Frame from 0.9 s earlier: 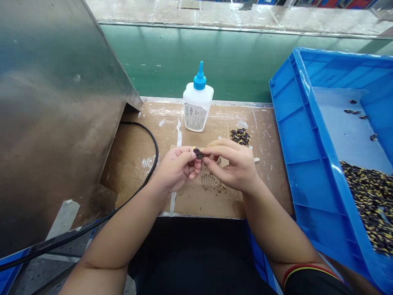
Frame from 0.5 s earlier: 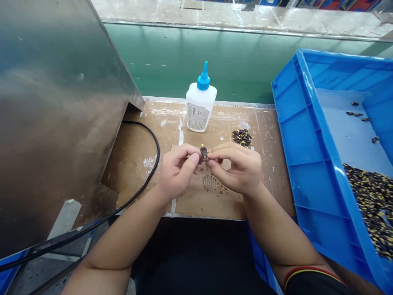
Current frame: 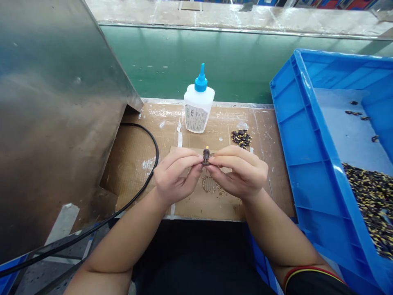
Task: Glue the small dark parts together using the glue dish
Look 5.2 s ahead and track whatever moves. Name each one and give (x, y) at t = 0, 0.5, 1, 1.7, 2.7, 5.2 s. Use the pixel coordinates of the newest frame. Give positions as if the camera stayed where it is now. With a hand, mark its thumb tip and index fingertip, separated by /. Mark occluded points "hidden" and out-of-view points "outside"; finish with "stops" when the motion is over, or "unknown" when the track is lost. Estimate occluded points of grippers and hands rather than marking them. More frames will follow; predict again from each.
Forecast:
left hand: (201, 164)/(204, 162) (201, 166)/(205, 164) (201, 166)/(206, 165) (202, 165)/(205, 164) (203, 167)/(209, 164) (202, 163)/(206, 154)

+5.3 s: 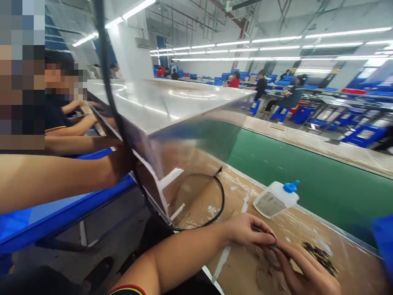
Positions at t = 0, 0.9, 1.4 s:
small dark part with yellow tip: (273, 241) (279, 236) (280, 235)
left hand: (280, 245)/(275, 242) (284, 239)/(275, 233) (279, 234)/(275, 228)
right hand: (279, 250)/(275, 247) (283, 245)/(283, 237) (282, 241)/(284, 234)

